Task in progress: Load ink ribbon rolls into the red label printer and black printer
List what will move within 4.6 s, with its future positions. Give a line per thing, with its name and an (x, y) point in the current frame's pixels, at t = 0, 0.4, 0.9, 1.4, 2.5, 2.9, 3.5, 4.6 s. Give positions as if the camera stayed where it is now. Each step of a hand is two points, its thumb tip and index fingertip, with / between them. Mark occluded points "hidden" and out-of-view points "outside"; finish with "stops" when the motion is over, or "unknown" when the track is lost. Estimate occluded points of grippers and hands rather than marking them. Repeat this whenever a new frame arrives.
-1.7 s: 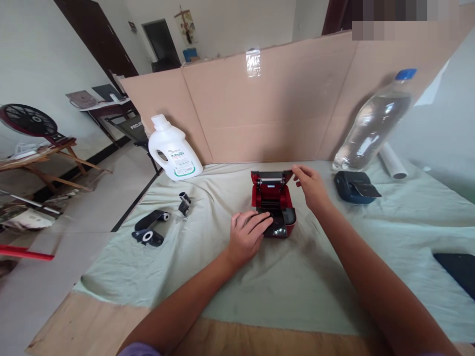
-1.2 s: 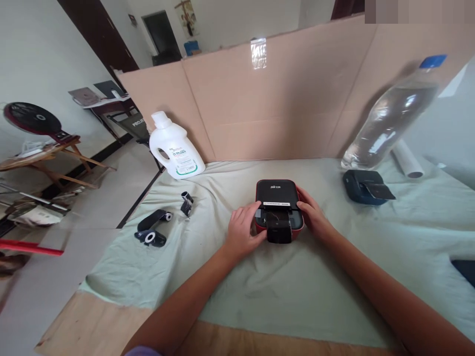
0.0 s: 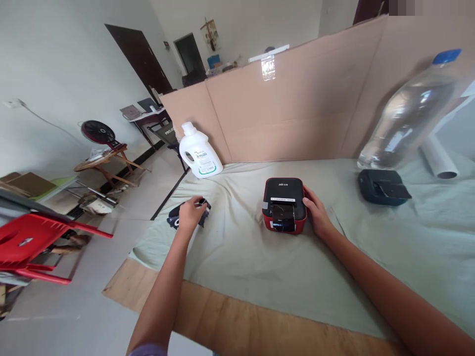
red label printer: (284, 206) (286, 205) (235, 185) (209, 182) stops
black portable printer: (382, 187) (382, 187) (382, 187) (382, 187) (362, 185) (291, 210) (291, 216) (291, 217)
thin black ribbon roll: (203, 208) (203, 212) (202, 217) (202, 223) stops
left hand: (206, 204)/(204, 199) (222, 210)/(222, 202) (216, 189)/(219, 182) (193, 183)/(196, 180) (293, 262)/(295, 238) (284, 251)/(283, 246) (279, 213)/(278, 211) (280, 213)/(275, 214)
right hand: (303, 197)/(299, 184) (304, 213)/(302, 193) (229, 200)/(239, 173) (209, 193)/(216, 174) (343, 196)/(376, 189) (280, 221)/(304, 212) (279, 229)/(306, 210) (279, 231)/(305, 209)

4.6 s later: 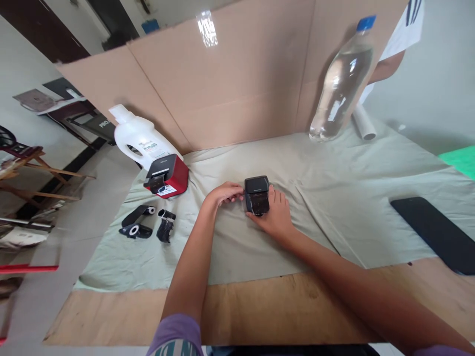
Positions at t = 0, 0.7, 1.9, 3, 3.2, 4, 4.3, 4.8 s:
black portable printer: (257, 195) (253, 187) (255, 187) (253, 184) (252, 183) (253, 188) (254, 191) (256, 198)
left hand: (246, 193)/(242, 195) (246, 193)/(247, 181) (247, 189)/(249, 179) (244, 192)/(249, 180) (244, 192)/(249, 181) (244, 197)/(250, 190) (243, 201)/(250, 192) (243, 197)/(248, 187)

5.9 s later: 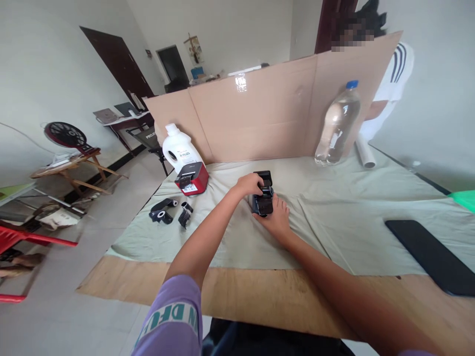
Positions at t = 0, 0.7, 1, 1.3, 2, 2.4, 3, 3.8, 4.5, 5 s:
black portable printer: (263, 198) (262, 196) (261, 196) (261, 195) (260, 196) (260, 195) (260, 196) (236, 187) stops
black ribbon roll with white core: (168, 203) (168, 203) (168, 203) (168, 203) (168, 203) hidden hidden (179, 193) (198, 198) (197, 202)
black ribbon roll with glossy tail: (263, 192) (202, 213) (202, 212) (202, 212) (202, 212) (202, 212) (202, 212) (202, 212) (202, 212) hidden
left hand: (260, 192)/(263, 187) (203, 217)/(199, 217) (176, 214)/(173, 209) (164, 210)/(151, 209) (164, 215)/(157, 209) (175, 200)/(174, 196) (178, 204)/(171, 194) (188, 200)/(174, 179) (194, 199)/(190, 186) (191, 199)/(191, 192)
right hand: (255, 212)/(274, 194) (256, 211)/(274, 193) (255, 211)/(273, 193) (255, 211)/(273, 193) (255, 211)/(273, 193) (255, 211)/(273, 192) (255, 210)/(273, 192) (227, 196)/(227, 188) (198, 196)/(200, 196) (195, 201)/(198, 201)

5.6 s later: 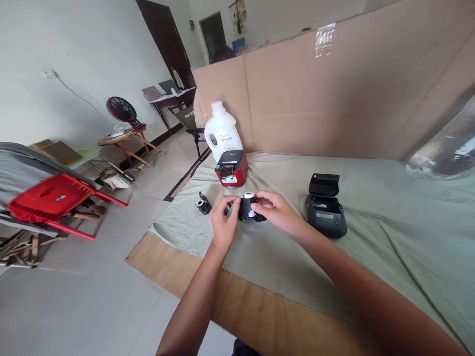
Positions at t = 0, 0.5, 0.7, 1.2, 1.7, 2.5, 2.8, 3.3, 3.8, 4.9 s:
black ribbon roll with white core: (248, 206) (247, 204) (247, 205) (246, 206) (249, 204) (258, 209) (246, 211) (247, 213) (254, 197) (247, 203)
left hand: (239, 199)/(240, 198) (241, 202)/(242, 196) (241, 202)/(244, 198) (247, 202)/(244, 193) (242, 200)/(249, 189) (261, 221)/(257, 196) (262, 222)/(245, 188) (265, 223)/(245, 189) (250, 206)/(248, 196) (249, 205)/(245, 195)
right hand: (249, 206)/(250, 203) (248, 206)/(249, 202) (247, 207)/(249, 202) (250, 205)/(251, 197) (265, 198)/(260, 195) (272, 199)/(269, 191) (265, 191)/(261, 194) (258, 214)/(256, 200) (257, 204)/(259, 197) (256, 204)/(252, 202)

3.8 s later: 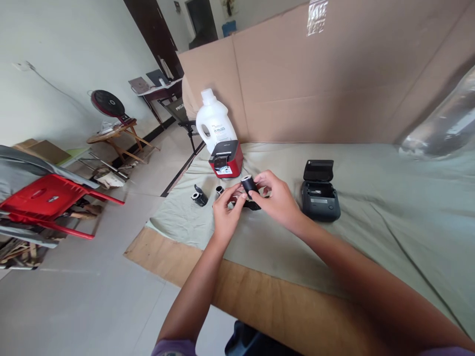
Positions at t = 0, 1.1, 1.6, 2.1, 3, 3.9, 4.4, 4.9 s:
black ribbon roll with white core: (249, 186) (242, 193) (190, 181) (199, 178) hidden (205, 180) stops
black ribbon roll with glossy tail: hidden hidden (238, 202) (238, 202) (238, 202) (238, 202) (238, 202) (263, 208)
left hand: (244, 195)/(242, 186) (244, 194)/(239, 184) (201, 180)/(192, 176) (203, 180)/(200, 175) unknown
right hand: (251, 193)/(253, 185) (251, 193)/(247, 191) (240, 223)/(231, 217) (234, 238)/(225, 236) (235, 240)/(225, 237) (235, 241)/(226, 238) (235, 244)/(229, 242) (280, 200)/(276, 195)

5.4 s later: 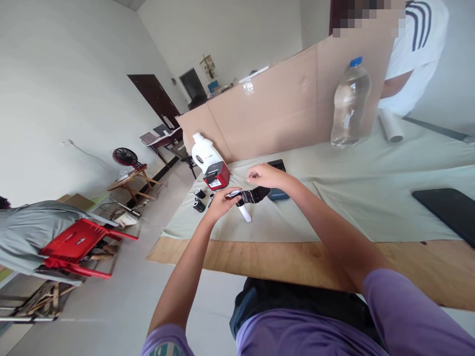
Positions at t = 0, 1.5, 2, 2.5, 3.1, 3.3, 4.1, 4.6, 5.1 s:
black ribbon roll with glossy tail: (242, 199) (245, 182) (243, 177) (263, 183) (267, 176) (272, 170) (273, 177) (275, 179) hidden
left hand: (241, 196)/(242, 190) (241, 181)/(240, 166) (243, 189)/(241, 168) (262, 194)/(263, 171) (261, 184)/(275, 166) (259, 184)/(264, 170) (263, 192)/(271, 178) (274, 195)/(280, 190) (274, 196)/(279, 192)
right hand: (249, 181)/(248, 182) (244, 182)/(239, 182) (243, 177)/(238, 180) (264, 172)/(263, 173) (271, 181)/(273, 176) (276, 174)/(275, 171) (280, 180)/(278, 176) (279, 164)/(276, 162) (279, 177)/(277, 178)

